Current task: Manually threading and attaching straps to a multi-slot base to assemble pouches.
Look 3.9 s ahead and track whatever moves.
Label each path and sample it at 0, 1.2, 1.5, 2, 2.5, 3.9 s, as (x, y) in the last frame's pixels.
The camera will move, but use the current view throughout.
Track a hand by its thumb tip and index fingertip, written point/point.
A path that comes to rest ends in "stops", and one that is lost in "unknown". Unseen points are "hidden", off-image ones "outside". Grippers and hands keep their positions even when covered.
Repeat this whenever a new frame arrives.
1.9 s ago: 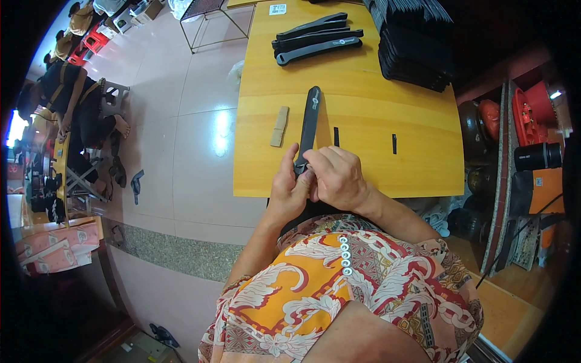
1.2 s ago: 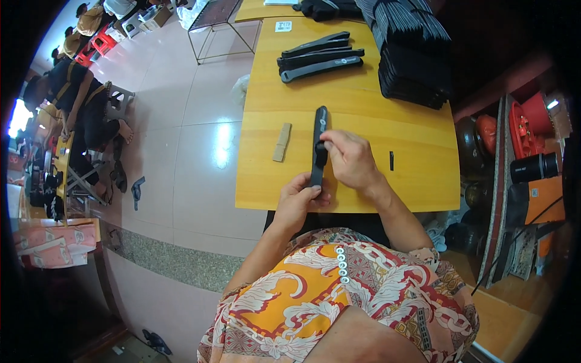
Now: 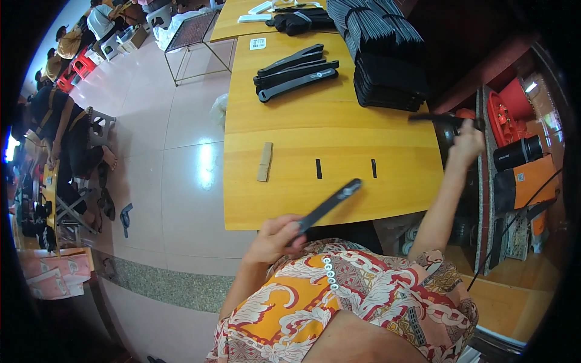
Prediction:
stack of grey straps with white logo: (327, 206) (290, 152) (287, 153) (291, 154) (291, 152) (284, 143)
grey strap with white logo: (445, 120) (361, 109) stops
small metal prying tool: hidden hidden hidden (294, 192) (293, 193) (307, 188)
left hand: (297, 222)/(306, 220) (272, 168)/(286, 168) (268, 166)/(285, 170) (275, 164)/(289, 169) (276, 165)/(290, 167) (290, 171)/(298, 168)
right hand: (465, 118)/(461, 126) (347, 117)/(348, 112) (313, 175)/(311, 171) (300, 194)/(302, 190) (301, 193)/(302, 189) (312, 189)/(315, 190)

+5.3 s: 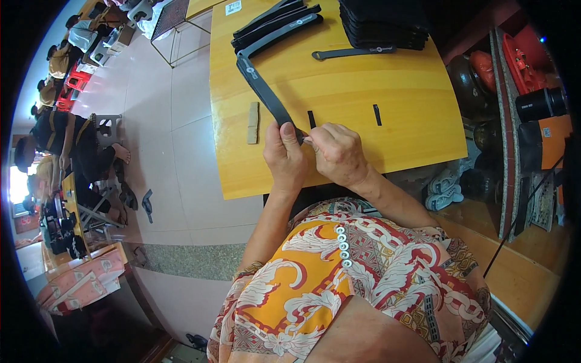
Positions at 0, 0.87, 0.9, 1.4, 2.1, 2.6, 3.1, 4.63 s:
stack of grey straps with white logo: (269, 97) (292, 111) (295, 112) (294, 119) (299, 119) (287, 123) (286, 121) (280, 122)
small metal prying tool: (306, 138) (306, 146) (307, 147) (308, 161) (285, 158) (280, 160) (278, 159) (285, 98)
left hand: (288, 124)/(294, 121) (288, 126)/(301, 140) (288, 127)/(301, 140) (286, 124)/(308, 128) (276, 156)/(285, 141) (292, 165)/(279, 147) (291, 162)/(279, 144) (275, 149)/(274, 135)
right hand: (313, 138)/(318, 140) (316, 145)/(315, 143) (315, 147)/(315, 145) (313, 163)/(314, 160) (301, 160)/(292, 152) (286, 169)/(287, 154) (290, 160)/(288, 152) (293, 99)/(292, 92)

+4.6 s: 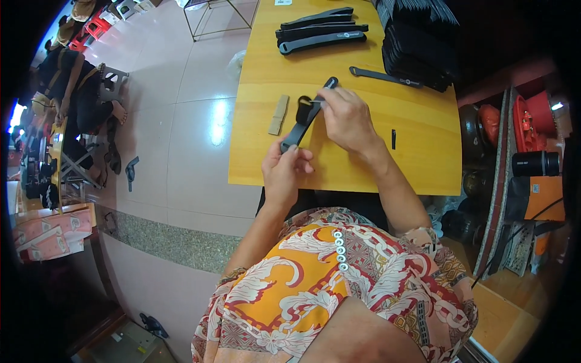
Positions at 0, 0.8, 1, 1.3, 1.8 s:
stack of grey straps with white logo: (304, 122) (333, 141) (366, 155) (317, 138) (308, 101)
grey strap with white logo: (306, 107) (337, 110) (414, 105) (506, 108) (391, 94)
small metal prying tool: (319, 101) hidden hidden hidden (362, 92)
left hand: (294, 146)/(294, 133) (324, 159)/(337, 157) (338, 177)/(349, 173) (285, 172)/(301, 159) (288, 126)/(297, 119)
right hand: (325, 103)/(327, 97) (341, 112)/(343, 119) (434, 83)/(431, 93) (501, 108)/(499, 112) (366, 96)/(368, 93)

